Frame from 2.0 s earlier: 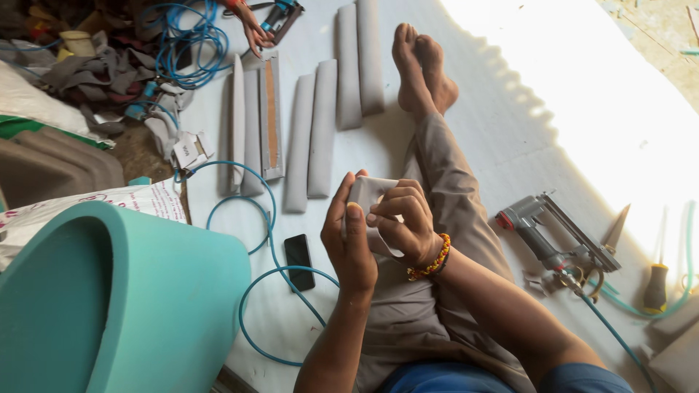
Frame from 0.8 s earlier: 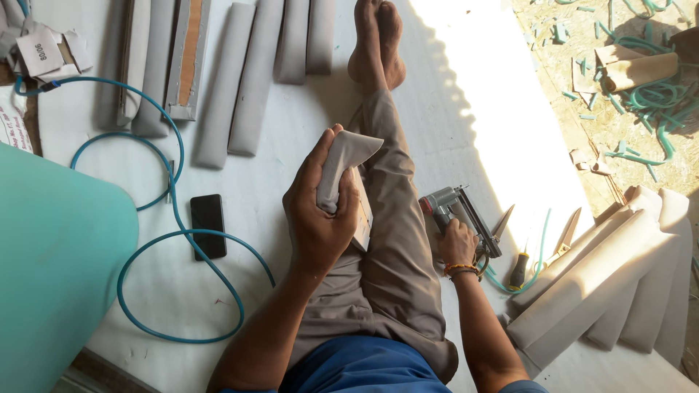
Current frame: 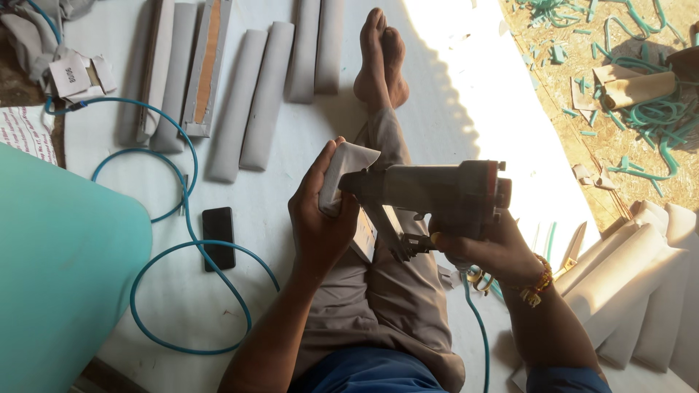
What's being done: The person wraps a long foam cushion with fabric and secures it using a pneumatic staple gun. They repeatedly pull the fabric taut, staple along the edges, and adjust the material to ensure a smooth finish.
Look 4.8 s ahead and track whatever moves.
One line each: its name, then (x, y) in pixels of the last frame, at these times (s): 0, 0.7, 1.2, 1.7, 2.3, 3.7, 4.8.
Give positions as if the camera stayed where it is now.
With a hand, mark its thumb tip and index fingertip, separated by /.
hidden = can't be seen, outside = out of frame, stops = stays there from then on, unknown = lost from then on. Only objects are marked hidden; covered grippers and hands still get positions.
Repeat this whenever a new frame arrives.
long gray fabric-wrapped cushion: (349, 194) (352, 199) (366, 175) (391, 163) (296, 115) (379, 224) (393, 224)
gray and red pneumatic staple gun: (426, 202) (481, 164) (473, 234) (609, 291) stops
left hand: (351, 183)/(331, 139) (359, 185)/(300, 141) (388, 225)/(381, 198) (364, 183)/(364, 149) (385, 204)/(368, 169) (406, 223)/(424, 168) (391, 239)/(415, 209)
right hand: (447, 242)/(442, 210) (480, 195)/(490, 167) (445, 240)/(455, 228) (379, 132)/(391, 100) (373, 226)/(380, 156) (377, 251)/(372, 219) (395, 248)/(410, 247)

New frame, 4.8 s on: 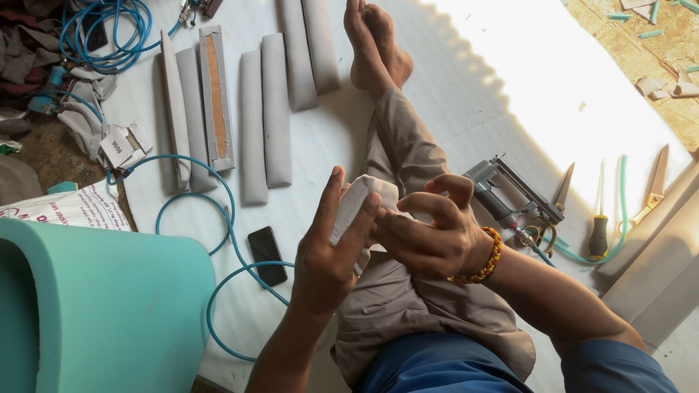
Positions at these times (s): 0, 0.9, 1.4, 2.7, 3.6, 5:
long gray fabric-wrapped cushion: (363, 213) (347, 199) (343, 201) (340, 209) (335, 210) (323, 210)
gray and red pneumatic staple gun: (511, 196) (504, 187) (497, 167) (388, 200) (500, 178) hidden
left hand: (371, 227)/(378, 193) (341, 199)/(335, 169) (334, 200)/(326, 171) (341, 202)/(335, 178) (280, 235)/(278, 181) (317, 217)/(307, 192)
right hand: (371, 235)/(381, 231) (480, 214)/(504, 200) (496, 186)/(503, 162) (422, 247)/(420, 231) (484, 188)/(491, 172) (338, 214)/(337, 215)

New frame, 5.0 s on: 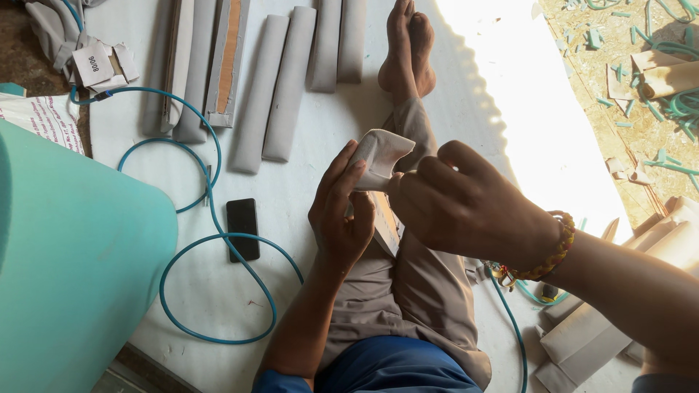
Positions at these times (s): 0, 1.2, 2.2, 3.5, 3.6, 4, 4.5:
gray and red pneumatic staple gun: hidden (490, 194) (490, 194) (481, 206) (480, 198) (503, 210) (444, 223)
left hand: (356, 188)/(358, 160) (368, 191)/(351, 154) (372, 181)/(352, 149) (376, 183)/(348, 153) (373, 182)/(345, 152) stops
right hand: (405, 191)/(406, 192) (397, 193)/(397, 192) (388, 192)/(390, 187) (459, 214)/(475, 204) (469, 208)/(488, 198) (497, 247)/(503, 212) (452, 266)/(452, 249)

